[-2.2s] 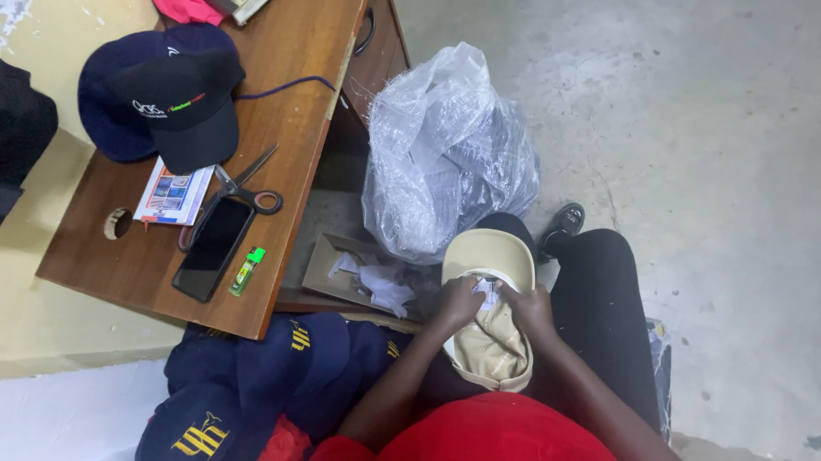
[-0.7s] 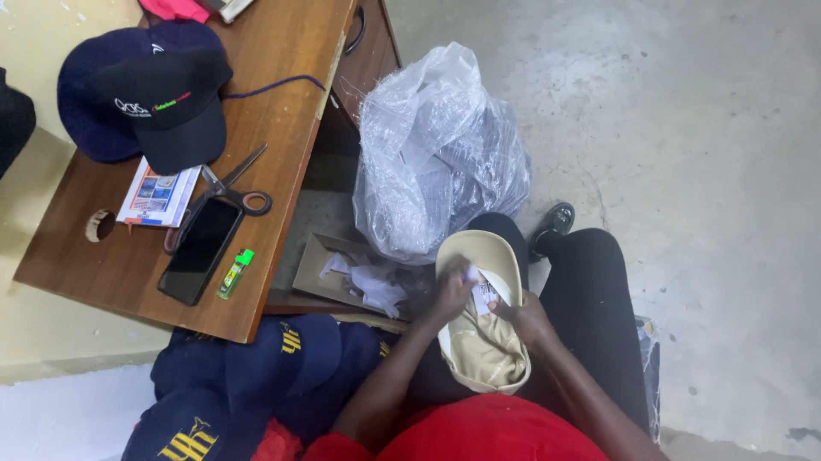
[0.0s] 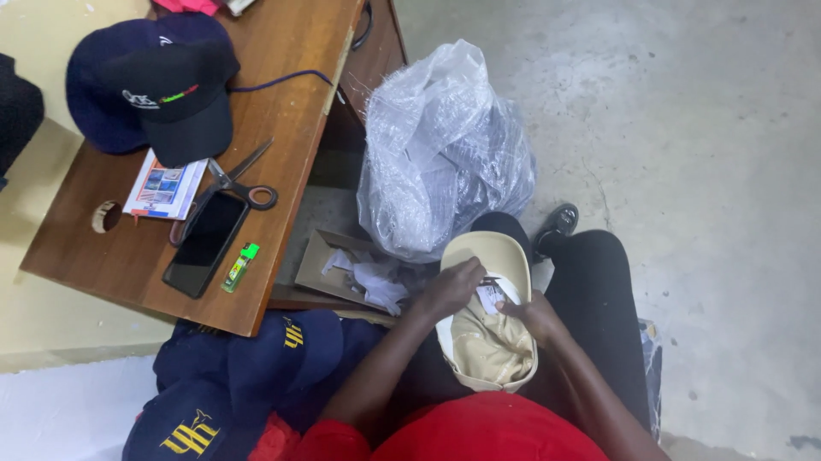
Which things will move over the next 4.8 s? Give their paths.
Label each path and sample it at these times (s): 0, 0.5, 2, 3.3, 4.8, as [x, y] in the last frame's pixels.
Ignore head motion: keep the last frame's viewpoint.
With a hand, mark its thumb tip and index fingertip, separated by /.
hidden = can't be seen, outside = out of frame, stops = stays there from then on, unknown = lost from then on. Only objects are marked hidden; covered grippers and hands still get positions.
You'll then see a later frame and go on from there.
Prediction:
left hand: [480, 280]/[481, 280] [434, 243]/[443, 249] [491, 293]/[486, 293] [491, 304]/[482, 303] [496, 308]/[498, 301]
right hand: [487, 302]/[497, 301] [494, 306]/[501, 302] [508, 280]/[512, 276] [512, 275]/[512, 277] [518, 276]/[518, 278]

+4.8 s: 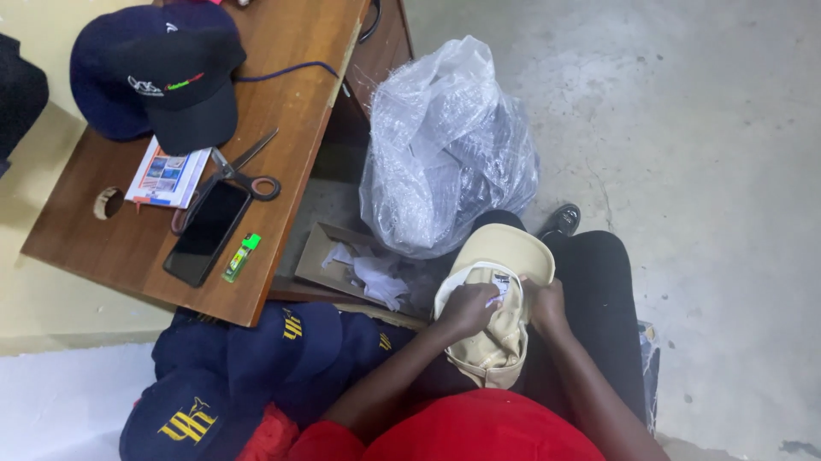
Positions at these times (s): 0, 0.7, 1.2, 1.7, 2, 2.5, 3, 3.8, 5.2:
beige baseball cap: [494, 307] [495, 309] [499, 308] [499, 307] [498, 308] [497, 309] [487, 303] [422, 366] [268, 360]
left hand: [496, 308]/[498, 301] [492, 285]/[499, 279] [379, 247]/[372, 255] [380, 270]/[375, 272] [386, 273]/[377, 269] [379, 271]/[373, 261] [461, 291]/[472, 277] [420, 375]/[414, 334] [332, 365]/[308, 362]
right hand: [518, 277]/[518, 279] [515, 275]/[516, 275] [521, 272]/[525, 273] [521, 273]/[528, 276] [518, 273]/[523, 273] [520, 275]/[525, 275] [514, 273]/[516, 274] [445, 330]/[446, 312] [437, 325]/[431, 308]

